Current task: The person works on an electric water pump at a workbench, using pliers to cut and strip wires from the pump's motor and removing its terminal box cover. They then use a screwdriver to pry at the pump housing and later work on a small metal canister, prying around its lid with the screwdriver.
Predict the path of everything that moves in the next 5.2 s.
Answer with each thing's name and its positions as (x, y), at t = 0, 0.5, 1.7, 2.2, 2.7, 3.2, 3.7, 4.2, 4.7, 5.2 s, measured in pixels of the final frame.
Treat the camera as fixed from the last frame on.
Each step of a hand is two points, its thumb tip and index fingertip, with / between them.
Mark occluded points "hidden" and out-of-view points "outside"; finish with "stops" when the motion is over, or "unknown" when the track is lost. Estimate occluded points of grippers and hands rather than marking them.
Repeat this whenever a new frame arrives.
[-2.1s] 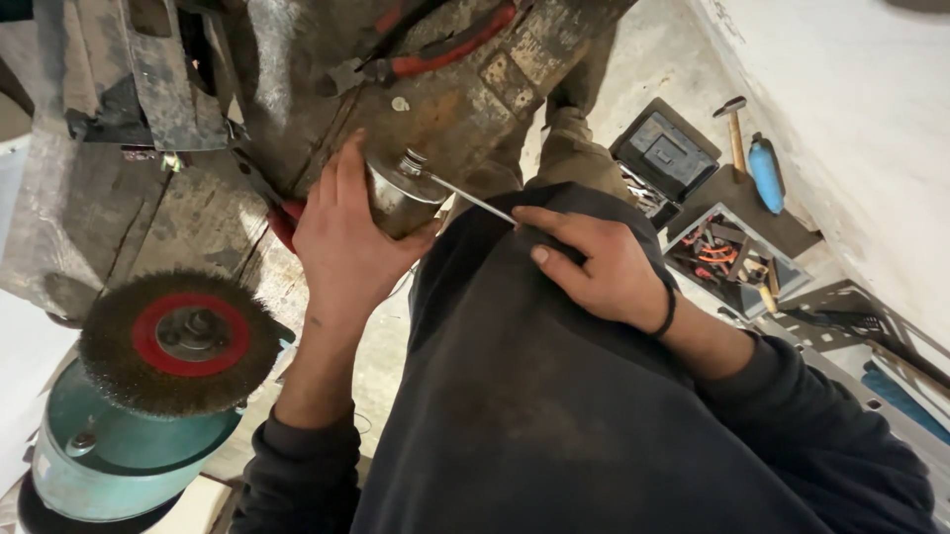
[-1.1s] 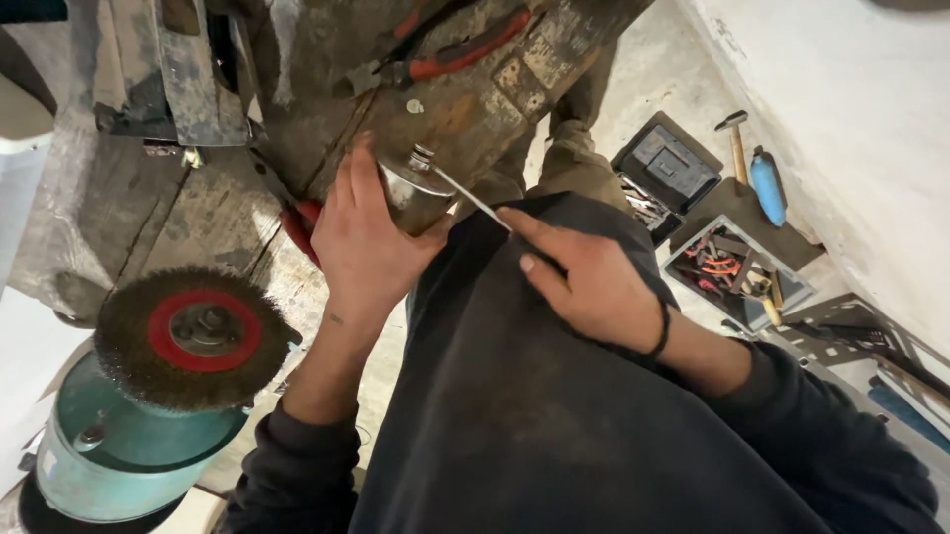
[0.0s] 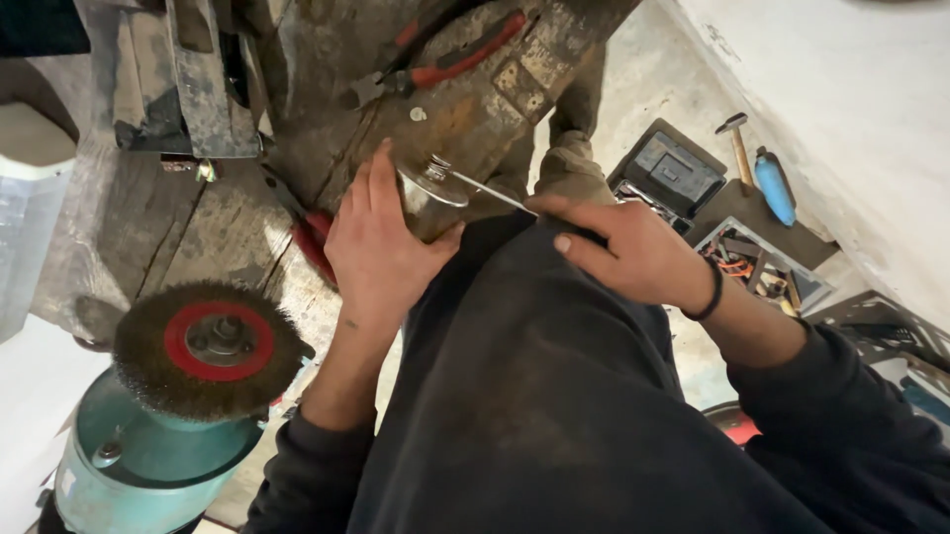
small metal canister: (425, 200) (431, 200) (437, 200) (435, 205) (443, 206) (441, 203) (443, 206) (453, 218) (447, 207) (449, 202)
black-handled screwdriver: (528, 211) (506, 215) (501, 229) (530, 235) (535, 229) (537, 221) (541, 213) (511, 208) (575, 228) (556, 198)
left hand: (458, 229)/(383, 139) (462, 221)/(386, 141) (474, 216)/(389, 143) (468, 226)/(392, 147) (468, 228)/(404, 146) (466, 226)/(406, 142) (467, 223)/(407, 144) (458, 224)/(439, 166) (480, 225)/(390, 145) (479, 234)/(396, 136)
right hand: (564, 245)/(537, 198) (537, 262)/(514, 218) (515, 258)/(517, 218) (551, 271)/(540, 221) (558, 258)/(540, 217) (567, 247)/(542, 211) (571, 236)/(545, 203) (537, 243)/(516, 198) (610, 251)/(590, 210) (589, 220)/(558, 186)

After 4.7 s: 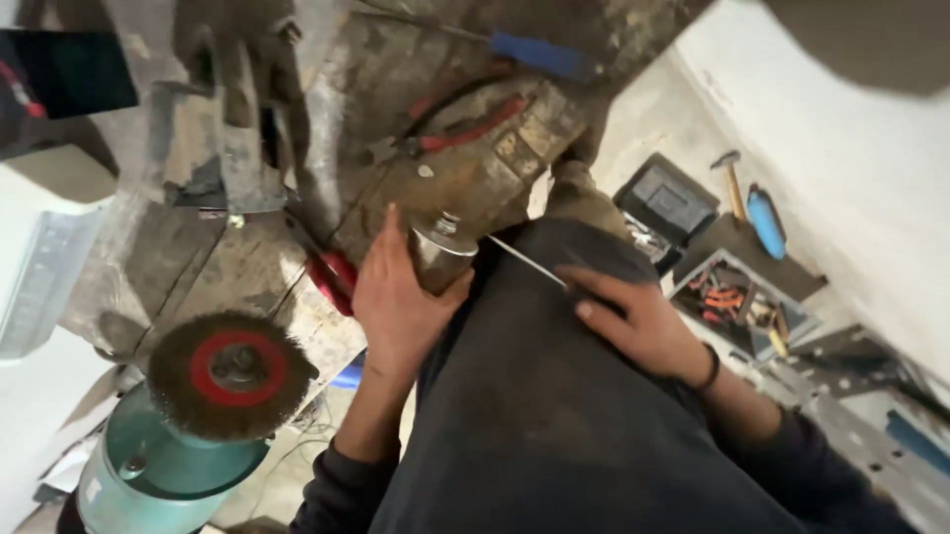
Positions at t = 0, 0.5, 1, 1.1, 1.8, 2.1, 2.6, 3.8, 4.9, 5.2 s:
black-handled screwdriver: (557, 279) (539, 252) (541, 254) (542, 253) (543, 246) (534, 257) (522, 260) (516, 274) stops
left hand: (470, 273)/(388, 202) (468, 281)/(394, 193) (465, 280)/(404, 201) (465, 280)/(404, 199) (464, 280)/(404, 201) (463, 277)/(400, 200) (469, 274)/(395, 200) (470, 273)/(404, 201) stops
right hand: (587, 303)/(572, 262) (568, 275)/(542, 241) (571, 277)/(545, 244) (570, 275)/(544, 244) (573, 268)/(542, 235) (562, 287)/(535, 254) (552, 286)/(533, 247) (533, 307)/(522, 266) (524, 304)/(515, 269) (527, 303)/(519, 271)

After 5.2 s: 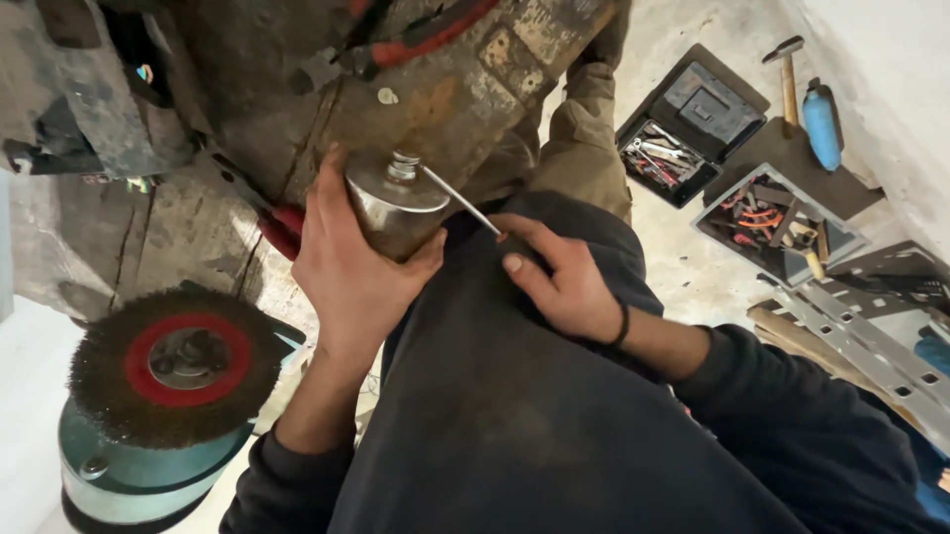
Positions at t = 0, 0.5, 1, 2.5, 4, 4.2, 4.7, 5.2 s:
small metal canister: (395, 209) (409, 216) (397, 206) (418, 222) (412, 228) stops
black-handled screwdriver: (488, 225) (542, 176) (501, 216) (550, 213) (518, 239) (515, 237) (500, 248) (498, 250)
left hand: (439, 237)/(336, 146) (443, 247)/(354, 145) (440, 238)/(338, 141) (445, 254)/(381, 151) (444, 254)/(361, 154) (444, 251)/(355, 151) (444, 248)/(350, 155) (441, 253)/(350, 161)
right hand: (511, 259)/(500, 220) (584, 202)/(546, 167) (521, 251)/(504, 209) (587, 233)/(555, 200) (546, 277)/(523, 230) (540, 272)/(517, 225) (519, 284)/(507, 239) (515, 284)/(503, 238)

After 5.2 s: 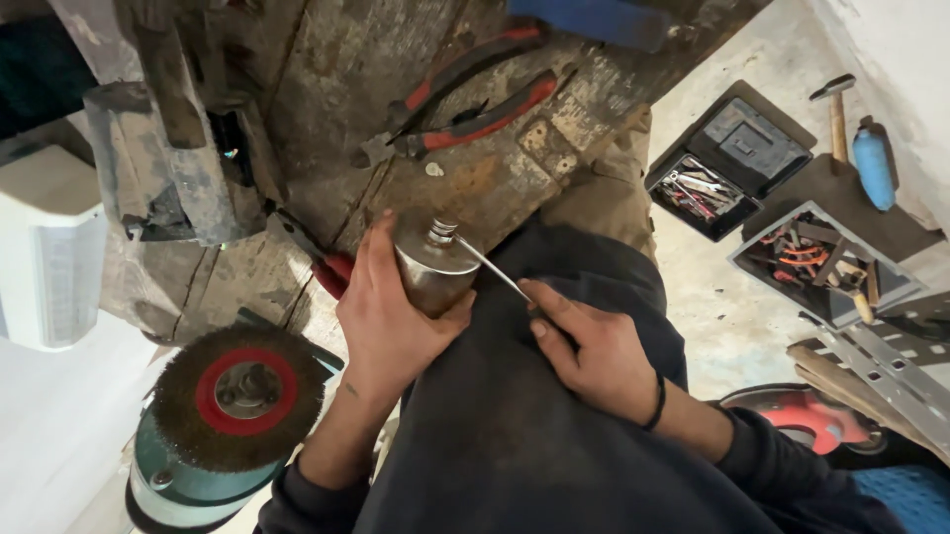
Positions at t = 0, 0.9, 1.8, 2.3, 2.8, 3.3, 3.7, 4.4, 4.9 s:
small metal canister: (435, 270) (431, 268) (424, 260) (430, 255) (432, 259) (434, 262) (434, 264) (429, 262) (415, 268)
black-handled screwdriver: (521, 294) (526, 268) (512, 245) (507, 232) (508, 233) (519, 231) (544, 236) (546, 235) (533, 234)
left hand: (467, 295)/(388, 212) (470, 288)/(366, 223) (462, 274)/(369, 231) (470, 269)/(379, 230) (471, 271)/(387, 231) (471, 272)/(393, 233) (472, 280)/(392, 236) (474, 276)/(359, 228) (428, 278)/(352, 232)
right hand: (536, 327)/(526, 283) (547, 300)/(532, 251) (544, 276)/(511, 223) (536, 261)/(506, 213) (535, 260)/(506, 216) (540, 253)/(524, 208) (557, 259)/(558, 227) (561, 258)/(572, 241) (555, 264)/(559, 235)

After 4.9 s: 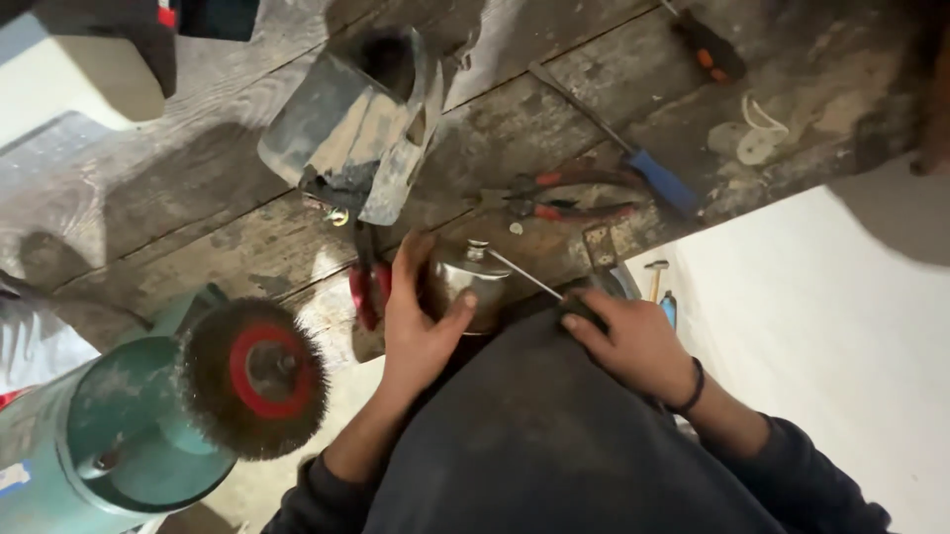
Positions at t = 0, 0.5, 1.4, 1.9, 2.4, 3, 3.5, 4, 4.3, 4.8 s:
small metal canister: (465, 285) (471, 286) (492, 281) (501, 284) (505, 283) (505, 284) (519, 280) stops
black-handled screwdriver: (554, 294) (587, 313) (572, 322) (575, 326) (566, 322) (571, 328) (580, 330) (565, 327) (554, 327) (551, 330)
left hand: (475, 297)/(416, 231) (488, 322)/(417, 222) (506, 313)/(468, 219) (507, 320)/(493, 218) (506, 314)/(499, 223) (508, 312)/(499, 222) (527, 315)/(503, 217) (529, 315)/(502, 224) (533, 315)/(504, 226) (534, 309)/(505, 220)
right hand: (568, 323)/(571, 302) (605, 349)/(605, 319) (580, 356)/(574, 308) (582, 354)/(578, 311) (574, 353)/(567, 303) (575, 361)/(572, 311) (577, 364)/(576, 308) (562, 355)/(575, 322) (551, 354)/(568, 337) (549, 346)/(544, 362)

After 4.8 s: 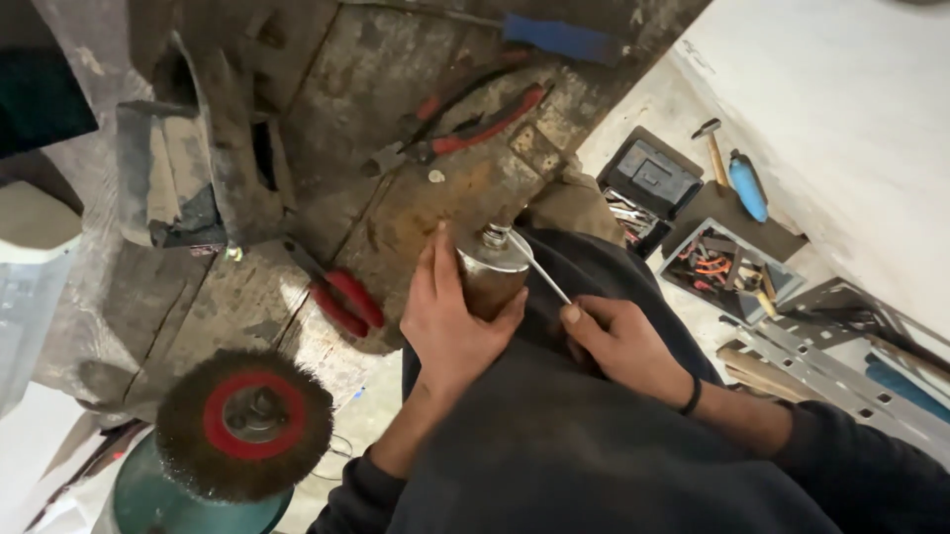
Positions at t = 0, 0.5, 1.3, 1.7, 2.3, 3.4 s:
small metal canister: (490, 274) (491, 266) (493, 261) (486, 262) (490, 265) (487, 246)
black-handled screwdriver: (563, 297) (567, 286) (570, 290) (585, 302) (575, 239) (600, 222)
left hand: (521, 290)/(438, 223) (521, 284)/(441, 218) (522, 276)/(444, 225) (520, 284)/(437, 236) (520, 279)/(443, 235) (513, 267)/(442, 201)
right hand: (565, 315)/(572, 331) (571, 303)/(578, 336) (574, 303)/(591, 329) (589, 322)/(604, 318) (599, 272)/(581, 231) (611, 255)/(605, 215)

